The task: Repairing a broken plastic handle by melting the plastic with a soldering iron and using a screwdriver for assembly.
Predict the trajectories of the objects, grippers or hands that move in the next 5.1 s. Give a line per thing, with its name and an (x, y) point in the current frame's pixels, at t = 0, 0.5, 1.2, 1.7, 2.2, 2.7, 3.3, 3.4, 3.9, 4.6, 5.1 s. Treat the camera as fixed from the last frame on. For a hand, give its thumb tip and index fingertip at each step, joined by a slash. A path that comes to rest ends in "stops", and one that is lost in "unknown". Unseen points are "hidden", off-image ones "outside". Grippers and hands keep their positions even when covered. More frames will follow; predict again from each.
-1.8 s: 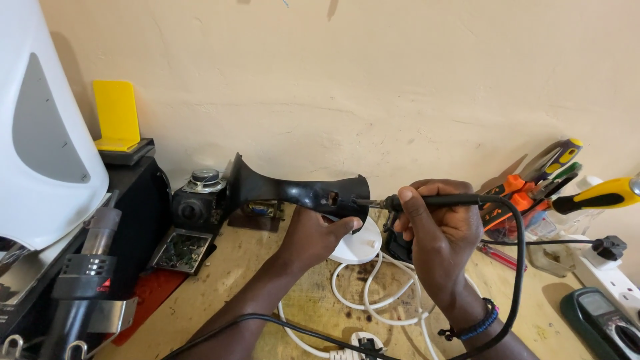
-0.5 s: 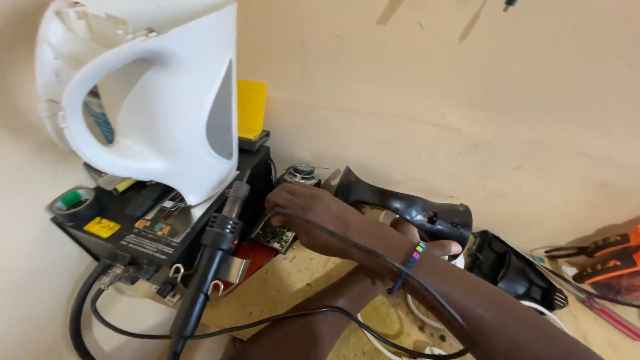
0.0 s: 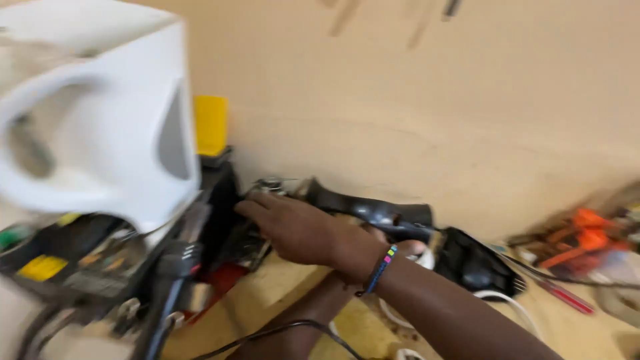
black curved plastic kettle handle: (365, 208) (363, 214) (365, 214) (357, 209) (349, 179) (376, 146) (382, 152) (383, 149) (388, 151) (372, 156) (331, 144)
yellow and black screwdriver: hidden outside outside (544, 217) (500, 219) (488, 262) (433, 248) (416, 234) (424, 237) (425, 238) (494, 231)
left hand: (313, 218)/(321, 207) (424, 252)/(419, 239) (423, 251)/(420, 234) (417, 246)/(414, 235) (396, 239)/(397, 220) (373, 225)/(385, 212) (376, 226)/(383, 194) (371, 221)/(375, 190) (379, 223)/(382, 192) (376, 227)/(381, 212) (371, 217)/(369, 198)
right hand: (263, 228)/(242, 205) outside outside outside (563, 201)/(595, 199) (496, 293)/(487, 244) (433, 268)/(426, 237) (431, 253)/(418, 226) (433, 251)/(422, 232) (452, 261)/(432, 240) (512, 258)/(523, 231)

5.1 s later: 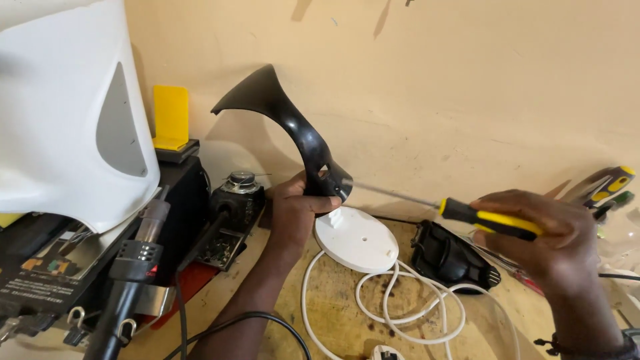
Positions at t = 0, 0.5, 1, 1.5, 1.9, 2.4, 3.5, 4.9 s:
black curved plastic kettle handle: (298, 130) (309, 142) (360, 158) (359, 160) (360, 160) (357, 161) (374, 273) (345, 274)
yellow and black screwdriver: (457, 210) (517, 165) (636, 192) outside outside (639, 192) (618, 202) (618, 202)
left hand: (341, 202)/(338, 184) (352, 215)/(353, 199) (371, 239)/(371, 226) (370, 239)/(377, 221) (370, 238)/(377, 219) (371, 238)/(376, 219) (350, 221)/(381, 202) (380, 202)/(386, 232)
right hand: (474, 234)/(483, 207) (537, 205)/(514, 173) (607, 218)/outside outside outside outside (394, 229)/(388, 225) (387, 216)/(387, 220)

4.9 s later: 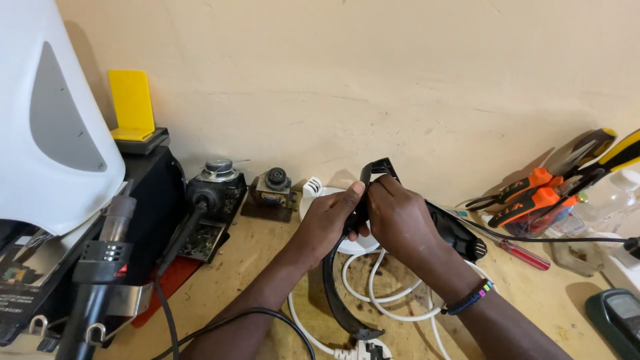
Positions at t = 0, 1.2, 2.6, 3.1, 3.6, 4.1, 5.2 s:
black curved plastic kettle handle: (330, 260) (328, 244) (324, 272) (324, 272) (326, 242) (331, 262) (330, 246)
left hand: (361, 184)/(370, 215) (334, 170)/(353, 191) (350, 184)/(367, 207) (350, 183)/(368, 210) (338, 168)/(366, 191) (351, 182)/(362, 199) (333, 166)/(366, 195)
right hand: (371, 198)/(372, 201) (404, 181)/(395, 174) (368, 197)/(369, 202) (362, 210)/(366, 216) (381, 183)/(378, 174) (368, 194)/(369, 192) (382, 186)/(383, 183)

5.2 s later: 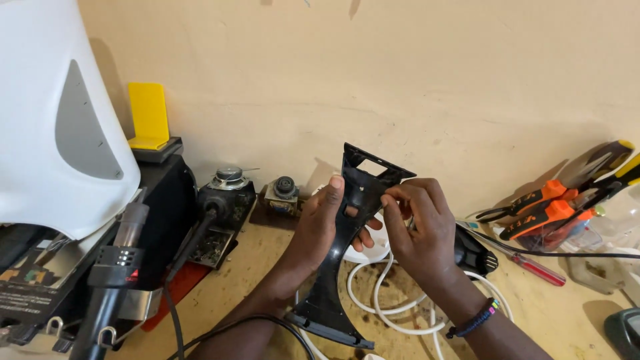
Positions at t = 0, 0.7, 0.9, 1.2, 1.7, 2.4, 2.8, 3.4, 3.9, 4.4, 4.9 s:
black curved plastic kettle handle: (335, 255) (332, 256) (335, 261) (333, 269) (335, 270) (337, 265) (338, 262) (340, 262) (341, 260) (342, 258) (342, 253)
left hand: (339, 176)/(372, 204) (337, 181)/(367, 198) (337, 183)/(358, 194) (336, 189)/(358, 216) (340, 189)/(355, 216) (347, 188)/(362, 216) (350, 190)/(365, 216) (353, 191)/(370, 211) (347, 191)/(367, 200) (348, 189)/(366, 198) (345, 185)/(366, 193)
right hand: (388, 196)/(389, 193) (371, 195)/(373, 193) (363, 191)/(362, 196) (365, 195)/(368, 197) (364, 192)/(366, 191) (362, 198)/(359, 194) (361, 200)/(359, 201) (361, 200)/(357, 200) (363, 199)/(358, 197) (362, 199)/(357, 197) (363, 196)/(357, 191)

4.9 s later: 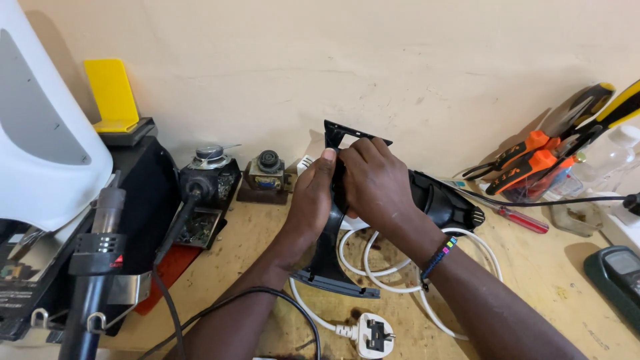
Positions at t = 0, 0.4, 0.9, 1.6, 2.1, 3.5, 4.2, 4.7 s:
black curved plastic kettle handle: (331, 225) (330, 226) (331, 223) (353, 236) (345, 220) (349, 223) (390, 52) (360, 61)
left hand: (328, 156)/(350, 162) (327, 152)/(348, 159) (326, 153)/(349, 158) (340, 177)/(352, 172) (337, 171)/(354, 160) (342, 162)/(352, 176) (317, 146)/(335, 134) (323, 153)/(340, 141)
right hand: (347, 166)/(341, 162) (349, 163)/(343, 159) (346, 164)/(339, 159) (351, 169)/(344, 169) (402, 132)/(395, 130) (349, 172)/(353, 121) (427, 121)/(405, 118) (408, 127)/(391, 128)

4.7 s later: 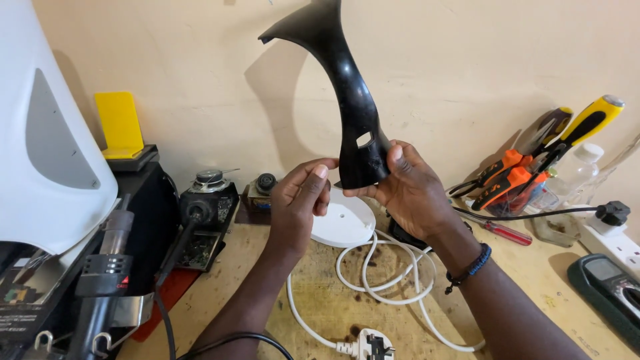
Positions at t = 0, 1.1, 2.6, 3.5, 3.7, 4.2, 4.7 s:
black curved plastic kettle handle: (350, 90) (332, 105) (392, 156) (406, 164) (375, 118) (310, 174) (355, 189)
left hand: (320, 171)/(334, 160) (319, 173)/(330, 172) (340, 209)/(337, 201) (354, 218)/(346, 210) (335, 218)/(331, 215) (307, 244)/(320, 241) (325, 227)/(329, 226)
right hand: (396, 146)/(380, 147) (352, 184)/(341, 193) (255, 351)/(278, 327) (241, 289)/(224, 285) (346, 181)/(333, 177) (374, 199)/(364, 199) (341, 206)/(341, 202)

